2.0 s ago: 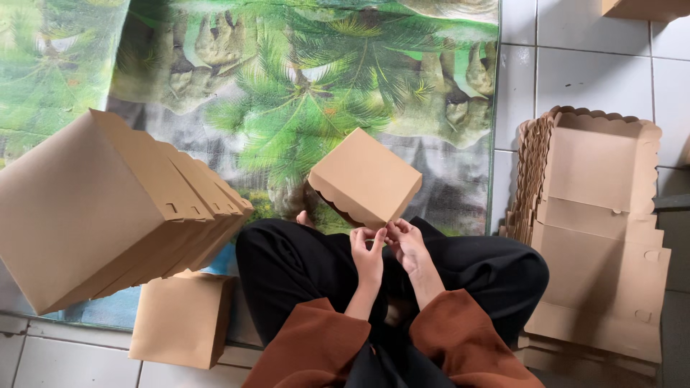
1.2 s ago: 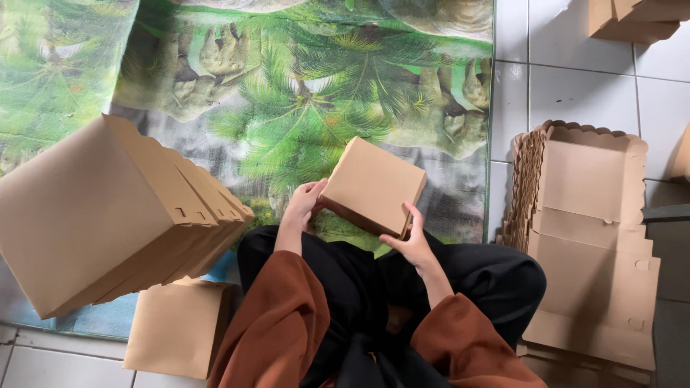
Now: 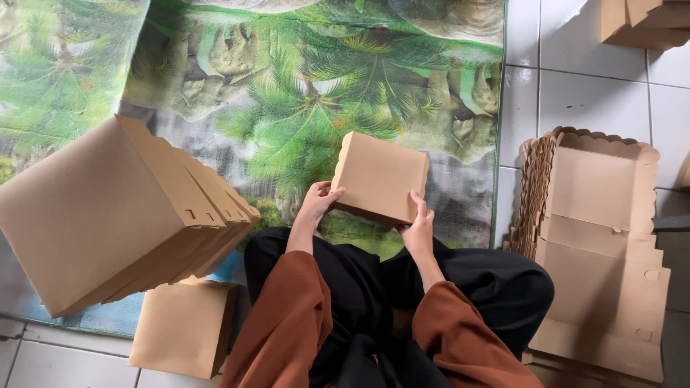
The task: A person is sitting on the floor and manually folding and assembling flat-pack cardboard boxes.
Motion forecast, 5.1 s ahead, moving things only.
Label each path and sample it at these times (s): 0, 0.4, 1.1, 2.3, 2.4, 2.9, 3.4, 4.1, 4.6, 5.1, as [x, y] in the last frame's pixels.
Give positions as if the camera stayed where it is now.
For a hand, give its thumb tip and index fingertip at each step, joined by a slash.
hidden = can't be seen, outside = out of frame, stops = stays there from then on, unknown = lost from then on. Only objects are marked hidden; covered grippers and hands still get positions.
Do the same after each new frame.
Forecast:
left hand: [344, 188]/[329, 184] [343, 189]/[334, 187] [346, 188]/[332, 180] [356, 212]/[351, 208] [357, 211]/[351, 212] [356, 214]/[345, 209] [358, 217]/[345, 212] [349, 199]/[335, 196] [352, 195]/[342, 189] [353, 201]/[345, 199]
right hand: [394, 227]/[414, 193] [394, 228]/[414, 191] [393, 225]/[412, 192] [412, 226]/[422, 188] [414, 227]/[422, 188] [413, 228]/[421, 188] [413, 228]/[420, 189] [399, 218]/[418, 188] [399, 215]/[418, 186] [403, 213]/[420, 184]

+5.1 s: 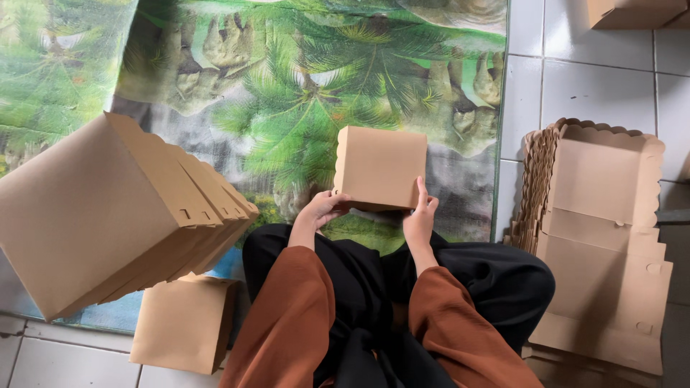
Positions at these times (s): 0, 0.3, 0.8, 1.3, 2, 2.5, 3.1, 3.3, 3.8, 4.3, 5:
folded brown cardboard box: [381, 168] [381, 168] [380, 167] [381, 166] [397, 170] [396, 169] [395, 168] [396, 168] [397, 168] [396, 167] [394, 163]
left hand: [354, 197]/[346, 195] [352, 196]/[344, 194] [353, 198]/[342, 196] [353, 199]/[340, 196] [372, 205]/[357, 206] [372, 202]/[357, 208] [367, 201]/[356, 205] [368, 201]/[358, 204] [369, 201]/[359, 206] [371, 203]/[357, 206] [357, 191]/[346, 175]
right hand: [405, 209]/[422, 179] [405, 210]/[421, 179] [385, 210]/[421, 178] [386, 206]/[422, 179] [376, 228]/[381, 226] [377, 231]/[374, 220] [381, 241]/[377, 216] [382, 246]/[377, 215] [385, 250]/[379, 220] [396, 231]/[393, 225] [419, 192]/[431, 190]

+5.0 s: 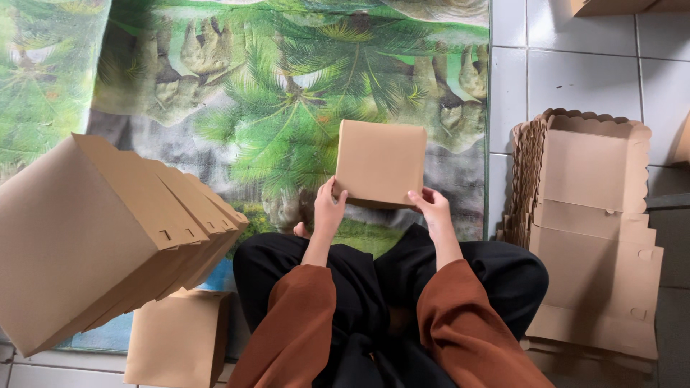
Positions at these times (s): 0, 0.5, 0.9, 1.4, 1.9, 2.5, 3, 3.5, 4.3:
left hand: [346, 194]/[333, 178] [361, 205]/[328, 174] [353, 218]/[342, 169] [338, 191]/[349, 163] [334, 209]/[331, 165] [336, 201]/[338, 197] [343, 187]/[344, 187] [346, 173]/[348, 182] [359, 186]/[356, 194]
right hand: [407, 192]/[420, 188] [398, 198]/[409, 193] [382, 211]/[414, 173] [410, 206]/[410, 171] [415, 208]/[411, 170] [417, 206]/[430, 171] [412, 181]/[421, 182] [412, 183]/[419, 188] [421, 184]/[420, 187]

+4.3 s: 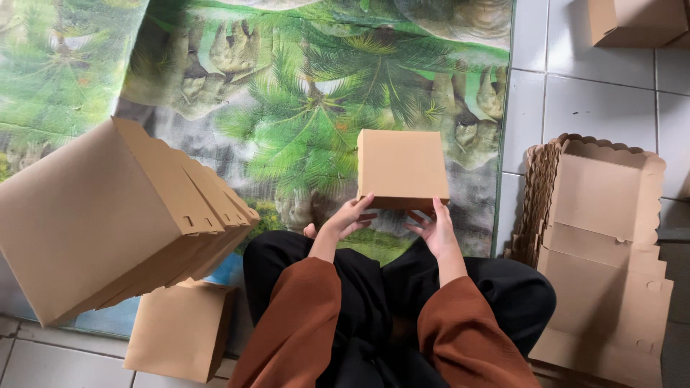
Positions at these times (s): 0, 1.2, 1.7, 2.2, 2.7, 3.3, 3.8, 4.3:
folded brown cardboard box: [402, 169] [397, 178] [343, 259] outside [167, 343] [179, 318] stops
left hand: [374, 191]/[369, 199] [366, 212]/[346, 195] [272, 290]/[255, 263] outside/[145, 373] outside [139, 380]/[154, 371] [140, 376]/[145, 375] [184, 328]/[206, 341]
right hand: [435, 194]/[434, 197] [441, 214]/[439, 209] [449, 254]/[415, 214] [448, 229]/[418, 211] [449, 217]/[429, 208] [440, 214]/[421, 207] [430, 212]/[419, 206] [463, 243]/[465, 231]

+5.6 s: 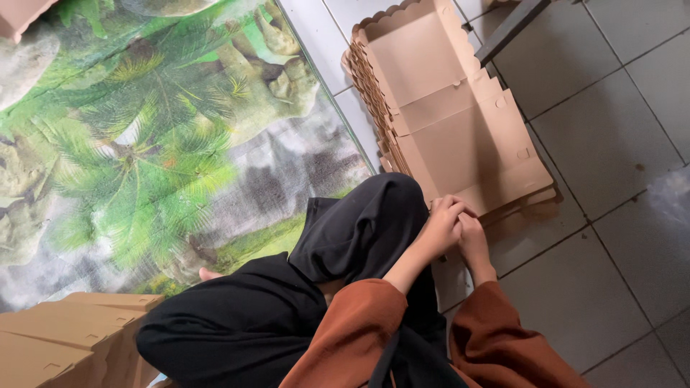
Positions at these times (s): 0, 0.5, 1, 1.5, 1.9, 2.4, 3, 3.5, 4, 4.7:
flat scalloped cardboard box blank: [444, 113] [452, 115] [434, 114] [441, 117] [400, 120] [105, 166] [162, 161] [143, 167] stops
left hand: [456, 223]/[472, 217] [475, 207]/[419, 174] [467, 194]/[427, 167] [443, 216]/[428, 171] [374, 197]/[367, 150] [173, 239]/[104, 191] [215, 245]/[198, 226] [200, 248]/[171, 236] [209, 243]/[190, 231] [211, 243]/[191, 233]
right hand: [450, 227]/[448, 215] [479, 199]/[483, 200] [450, 215]/[446, 212] [519, 190]/[502, 198] [478, 172]/[481, 161] [303, 132]/[308, 103] [275, 194]/[289, 177] [297, 183]/[298, 163] [298, 186]/[291, 170] [299, 186]/[291, 171]

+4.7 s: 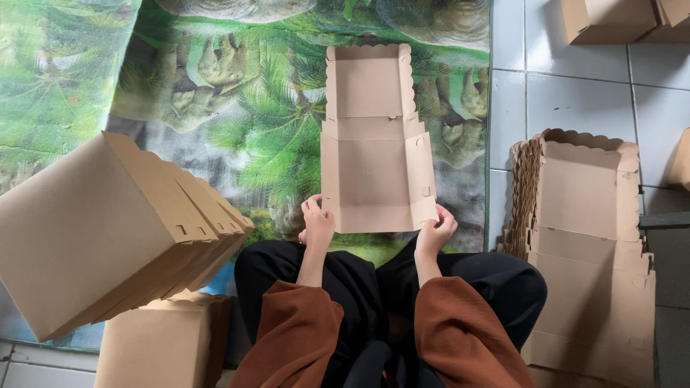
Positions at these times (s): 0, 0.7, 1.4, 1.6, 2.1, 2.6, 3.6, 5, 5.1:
left hand: [329, 218]/[322, 200] [329, 218]/[323, 200] [344, 212]/[355, 199] [376, 233]/[380, 219] [377, 239]/[378, 215] [379, 240]/[392, 219] [394, 240]/[407, 222] [387, 242]/[394, 233] [387, 242]/[394, 233]
right hand: [434, 224]/[437, 208] [434, 224]/[437, 208] [425, 223]/[421, 206] [431, 225]/[449, 205] [397, 243]/[406, 210] [394, 252]/[401, 216] [412, 241]/[411, 219] [408, 229]/[409, 207] [409, 230]/[409, 209]

